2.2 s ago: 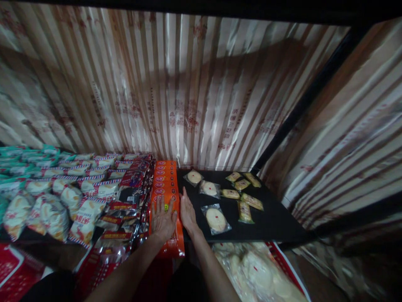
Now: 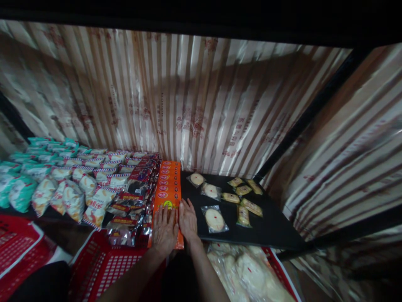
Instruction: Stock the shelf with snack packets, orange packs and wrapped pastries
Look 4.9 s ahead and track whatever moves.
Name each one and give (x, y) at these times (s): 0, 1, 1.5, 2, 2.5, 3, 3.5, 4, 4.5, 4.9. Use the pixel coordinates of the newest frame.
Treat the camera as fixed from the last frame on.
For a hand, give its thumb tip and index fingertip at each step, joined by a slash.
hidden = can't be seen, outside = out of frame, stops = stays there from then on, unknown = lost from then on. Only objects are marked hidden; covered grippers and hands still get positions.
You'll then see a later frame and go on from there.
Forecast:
round white pastry in clear wrapper: (215, 220) (215, 220) (215, 220) (215, 220) (215, 220) (215, 220) (213, 230) (234, 260) (268, 264) (267, 269)
left hand: (176, 223)/(175, 209) (171, 244)/(172, 228) (172, 233)/(171, 219) (173, 232)/(171, 218) (172, 233)/(171, 217) (187, 260)/(188, 243) outside/(230, 299) outside (279, 286)/(288, 287) (286, 296)/(287, 291)

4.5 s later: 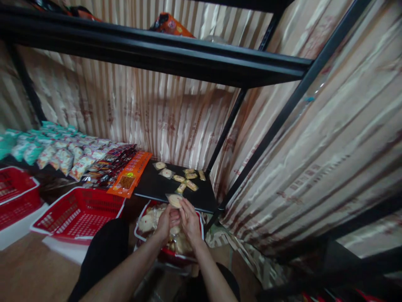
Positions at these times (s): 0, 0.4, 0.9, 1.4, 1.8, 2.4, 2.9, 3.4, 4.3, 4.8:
round white pastry in clear wrapper: (175, 201) (175, 206) (167, 203) (161, 198) (156, 192) (166, 199) (156, 198) (157, 183) (155, 166) (159, 168)
left hand: (171, 206)/(177, 208) (173, 210)/(175, 209) (163, 205)/(165, 205) (156, 198)/(159, 198) (147, 190)/(150, 191) (158, 197)/(159, 199) (151, 193)/(154, 195) (149, 182)/(149, 177) (152, 165)/(151, 161) (155, 167)/(154, 163)
right hand: (182, 211)/(179, 202) (180, 218)/(178, 208) (171, 211)/(168, 204) (165, 204)/(162, 198) (160, 194)/(158, 190) (172, 198)/(171, 199) (157, 198)/(156, 190) (158, 180)/(159, 183) (161, 172)/(157, 166) (166, 171)/(165, 170)

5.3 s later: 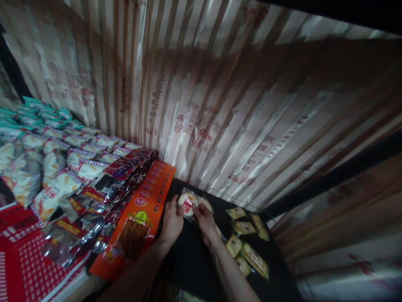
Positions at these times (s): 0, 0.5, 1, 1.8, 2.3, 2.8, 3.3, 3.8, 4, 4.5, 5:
round white pastry in clear wrapper: (187, 204) (183, 184) (181, 183) stops
round white pastry in clear wrapper: (205, 205) (205, 205) (205, 205) (201, 204) (196, 215) (187, 196) (182, 188) stops
round white pastry in clear wrapper: (217, 230) (217, 230) (217, 230) (217, 230) (217, 230) (217, 230) (217, 230) (208, 232) (211, 232) (208, 247) (215, 263)
right hand: (192, 204)/(190, 206) (189, 184)/(189, 181) (188, 184)/(190, 180) (197, 210)/(199, 198) (205, 203)/(191, 212) (191, 197)/(188, 199) (188, 190)/(188, 189) (201, 210)/(201, 205) (206, 238)/(206, 226) (207, 237)/(202, 230) (215, 254)/(212, 249)

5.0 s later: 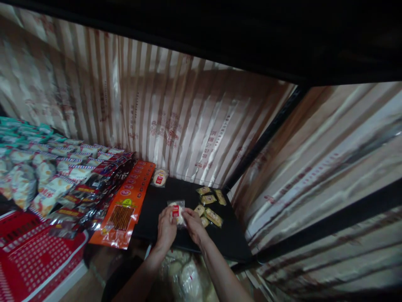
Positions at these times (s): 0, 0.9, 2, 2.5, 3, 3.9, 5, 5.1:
round white pastry in clear wrapper: (177, 212) (172, 200) (159, 184) stops
round white pastry in clear wrapper: hidden hidden hidden hidden hidden (198, 299) (179, 245) (172, 236)
left hand: (173, 218)/(174, 207) (162, 195)/(164, 187) (157, 191)/(159, 187) (183, 228)/(190, 228) outside/(194, 280) outside/(197, 288) (178, 242)/(175, 237) (172, 230)/(169, 227)
right hand: (179, 211)/(179, 210) (175, 199)/(173, 194) (163, 186)/(164, 185) (205, 234)/(202, 231) (200, 295)/(198, 276) (209, 297)/(204, 283) (186, 245)/(182, 241) (179, 235)/(176, 234)

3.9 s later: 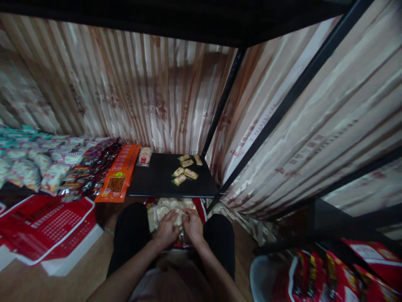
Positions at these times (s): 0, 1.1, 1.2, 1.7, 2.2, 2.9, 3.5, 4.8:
round white pastry in clear wrapper: (178, 219) (160, 190) (156, 186) (148, 169) (147, 162) stops
round white pastry in clear wrapper: hidden hidden hidden hidden hidden hidden (179, 220) (170, 206)
left hand: (176, 228)/(179, 214) (159, 187)/(159, 187) (155, 183)/(155, 183) unknown
right hand: (186, 216)/(183, 211) (165, 188)/(164, 188) (161, 185)/(160, 186) (152, 170)/(151, 171) (151, 163)/(150, 163) (160, 182)/(157, 180) (185, 221)/(186, 213) (172, 208)/(181, 196)

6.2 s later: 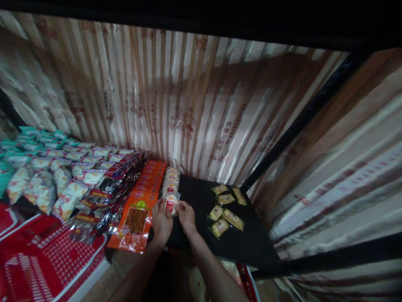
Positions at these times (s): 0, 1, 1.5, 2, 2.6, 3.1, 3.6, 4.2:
round white pastry in clear wrapper: hidden hidden (195, 281) (194, 292) (198, 280) (193, 247) (178, 240) (170, 213)
left hand: (166, 210)/(166, 200) (170, 216)/(175, 207) (185, 293)/(190, 272) (188, 283)/(196, 280) (191, 261)/(191, 260) (182, 252)/(178, 248) (170, 240)/(173, 230) (163, 217)/(165, 206)
right hand: (176, 204)/(174, 203) (182, 212)/(181, 208) (204, 296)/(197, 278) outside/(194, 279) (204, 279)/(204, 265) (200, 251)/(202, 247) (187, 240)/(193, 224) (176, 213)/(175, 211)

